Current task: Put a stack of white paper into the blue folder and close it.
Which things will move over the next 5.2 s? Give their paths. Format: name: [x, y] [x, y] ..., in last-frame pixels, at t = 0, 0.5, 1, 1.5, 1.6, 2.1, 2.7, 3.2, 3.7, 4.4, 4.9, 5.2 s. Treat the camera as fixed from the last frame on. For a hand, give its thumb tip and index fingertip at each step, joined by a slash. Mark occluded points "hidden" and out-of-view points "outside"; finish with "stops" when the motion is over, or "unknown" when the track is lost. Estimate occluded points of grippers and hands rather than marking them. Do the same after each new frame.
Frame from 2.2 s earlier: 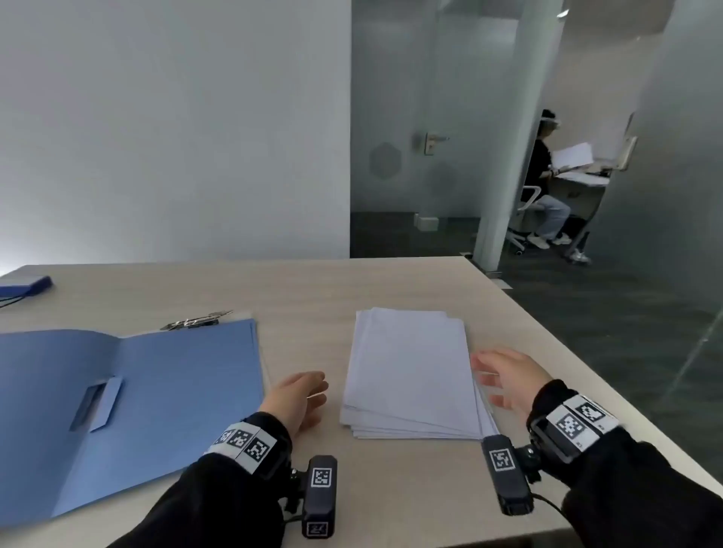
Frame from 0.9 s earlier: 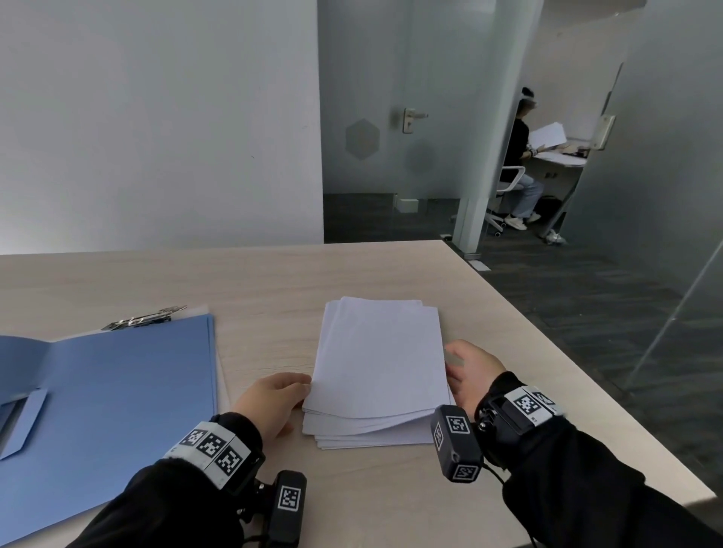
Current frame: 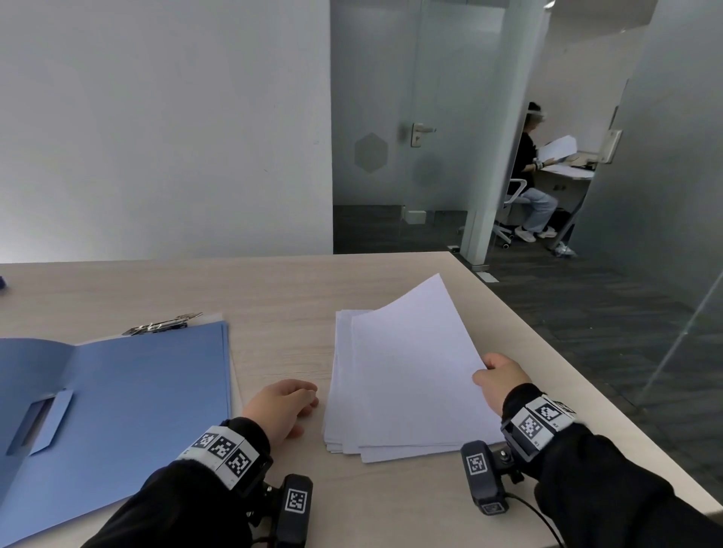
stack of white paper: [416, 371] [391, 343] [394, 329] [400, 329] [403, 329] [358, 315] [182, 371] [118, 392] [121, 400] [123, 408] [126, 414] [125, 414]
left hand: [310, 392]/[318, 388] [320, 341]/[327, 346] [321, 330]/[338, 317] [328, 328]/[345, 313] [331, 330]/[350, 316] [284, 325]/[301, 317] outside outside outside outside outside outside
right hand: [481, 379]/[474, 377] [457, 363]/[450, 347] [446, 339]/[440, 319] [447, 332]/[442, 315] [444, 338]/[440, 321] [414, 338]/[402, 326] [246, 378]/[236, 379] [188, 399]/[177, 404] [184, 408]/[175, 413] [189, 412]/[178, 415] stops

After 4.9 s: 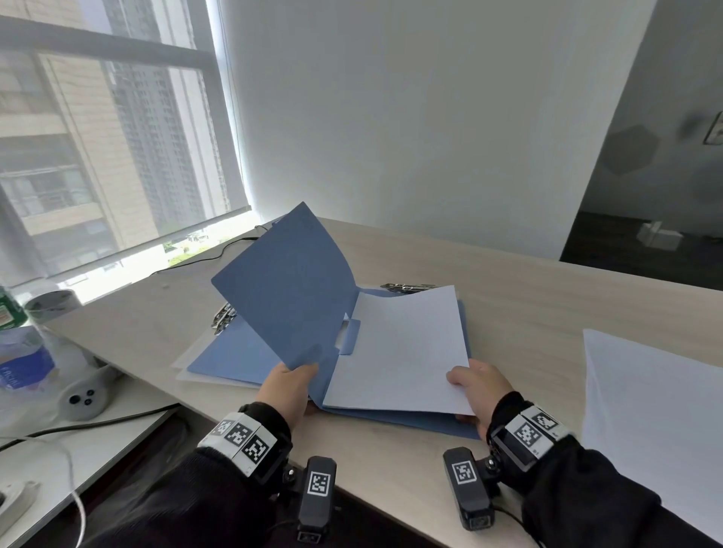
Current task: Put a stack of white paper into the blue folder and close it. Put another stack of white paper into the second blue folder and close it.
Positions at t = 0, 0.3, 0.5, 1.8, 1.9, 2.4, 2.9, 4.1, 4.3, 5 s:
blue folder: [330, 333] [332, 333] [330, 333] [399, 339] [403, 327] [463, 327] [531, 358] [557, 306] [541, 298] [556, 303]
left hand: [317, 366]/[325, 359] [325, 370]/[329, 363] [326, 372]/[333, 361] [347, 374]/[351, 342] [349, 368]/[352, 334] [371, 343]/[381, 347] [448, 318]/[435, 337] [498, 350]/[504, 345] [494, 357]/[507, 356] [610, 404]/[628, 400]
right hand: [449, 376]/[443, 376] [448, 375]/[440, 373] [449, 374]/[440, 369] [479, 349]/[471, 351] [474, 359]/[467, 352] [553, 365]/[535, 354] [655, 403]/[632, 381] [614, 319]/[607, 324] [587, 311]/[582, 323] outside

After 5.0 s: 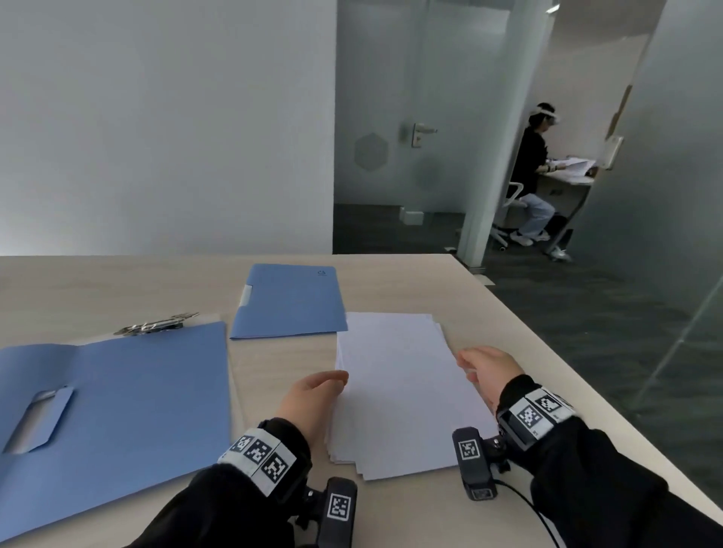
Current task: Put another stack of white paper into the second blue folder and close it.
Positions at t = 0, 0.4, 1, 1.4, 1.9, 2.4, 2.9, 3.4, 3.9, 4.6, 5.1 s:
stack of white paper: [404, 390] [421, 395] [435, 386] [432, 399] [426, 328] [439, 330] [449, 338] [375, 317] [180, 377] [112, 398] [122, 399]
left hand: [338, 386]/[350, 375] [364, 396]/[357, 378] [366, 402]/[361, 382] [368, 404]/[363, 384] [361, 330]/[366, 321] [367, 337]/[384, 341] [383, 346]/[396, 341] [313, 342]/[327, 338] [84, 424]/[103, 422] outside outside
right hand: [463, 357]/[460, 366] [489, 390]/[491, 402] [502, 404]/[497, 403] [485, 401]/[485, 404] [491, 360]/[480, 352] [479, 363]/[474, 350] [473, 368]/[474, 356] [421, 358]/[415, 354] [250, 392]/[241, 393] [166, 407]/[178, 408] [165, 414]/[180, 414]

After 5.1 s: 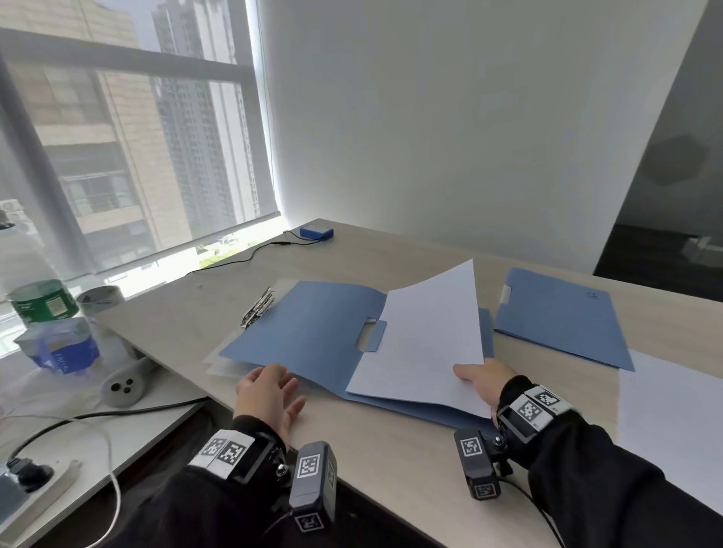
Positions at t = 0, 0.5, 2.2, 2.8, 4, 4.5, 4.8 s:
stack of white paper: [427, 345] [422, 348] [476, 403] hidden hidden hidden hidden
blue folder: [350, 337] [353, 327] [425, 357] [506, 333] [603, 375] [616, 327] [570, 308]
left hand: [281, 370]/[276, 364] [345, 350]/[357, 337] [378, 379]/[381, 350] [447, 368]/[441, 358] [551, 355]/[553, 338] [526, 355]/[530, 357] [518, 364]/[527, 368]
right hand: [450, 370]/[455, 375] [455, 377]/[453, 382] [485, 357]/[489, 368] [596, 372]/[583, 355] outside [706, 401]/[697, 376] [644, 356]/[630, 335]

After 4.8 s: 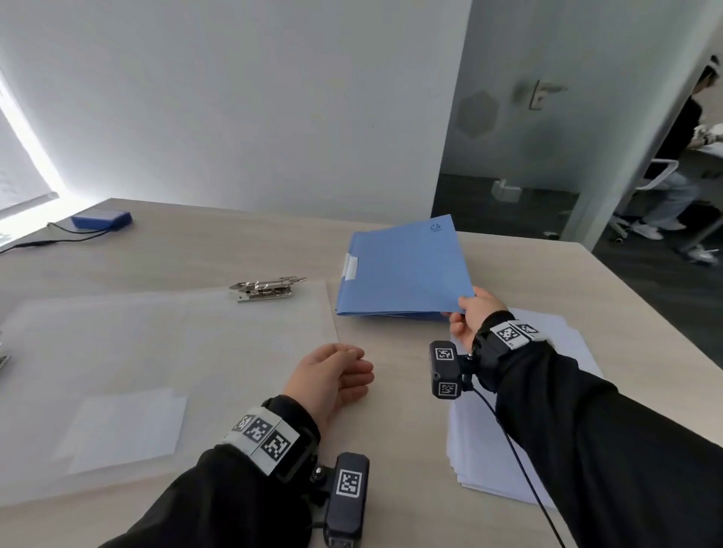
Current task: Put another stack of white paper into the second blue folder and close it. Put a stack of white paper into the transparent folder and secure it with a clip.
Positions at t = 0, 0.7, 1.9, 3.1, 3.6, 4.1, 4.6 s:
stack of white paper: hidden [507, 399] [549, 408] [635, 358] [647, 368] [500, 319] [331, 314]
blue folder: [404, 271] [378, 286] stops
left hand: [353, 355]/[362, 357] [375, 363]/[394, 365] [501, 425]/[482, 388] [545, 345]/[557, 339] [555, 376]/[571, 374] [416, 338]/[436, 343] [242, 368]/[257, 357]
right hand: [466, 308]/[454, 289] [529, 338]/[517, 339] [640, 437]/[639, 447] [701, 431]/[697, 399] [707, 440]/[703, 416] [555, 390]/[541, 373] [373, 380]/[372, 379]

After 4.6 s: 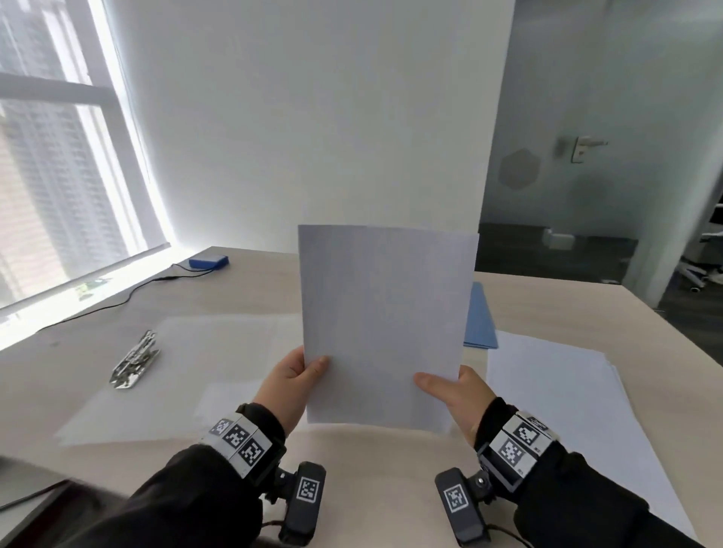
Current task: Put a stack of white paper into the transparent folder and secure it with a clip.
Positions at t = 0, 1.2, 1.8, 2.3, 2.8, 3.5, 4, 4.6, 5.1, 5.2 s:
stack of white paper: [385, 325] [288, 343] [222, 389] [230, 408] [236, 414] stops
transparent folder with metal clip: [220, 373] [220, 373] [300, 370] [308, 360] stops
left hand: [323, 358]/[333, 351] [134, 421]/[155, 401] [111, 445]/[126, 421] [127, 442]/[140, 424] [127, 443]/[142, 427] [126, 388]/[140, 383] [142, 418]/[140, 417] [160, 441]/[135, 433] [152, 426]/[130, 419] [145, 407]/[134, 403]
right hand: [416, 375]/[416, 373] [313, 365]/[312, 365] [262, 399]/[258, 400] [259, 403]/[268, 399] [300, 394]/[289, 385] [300, 390]/[288, 384] [301, 390]/[287, 384] [301, 391]/[289, 383] [304, 378]/[297, 376] [313, 370]/[306, 372]

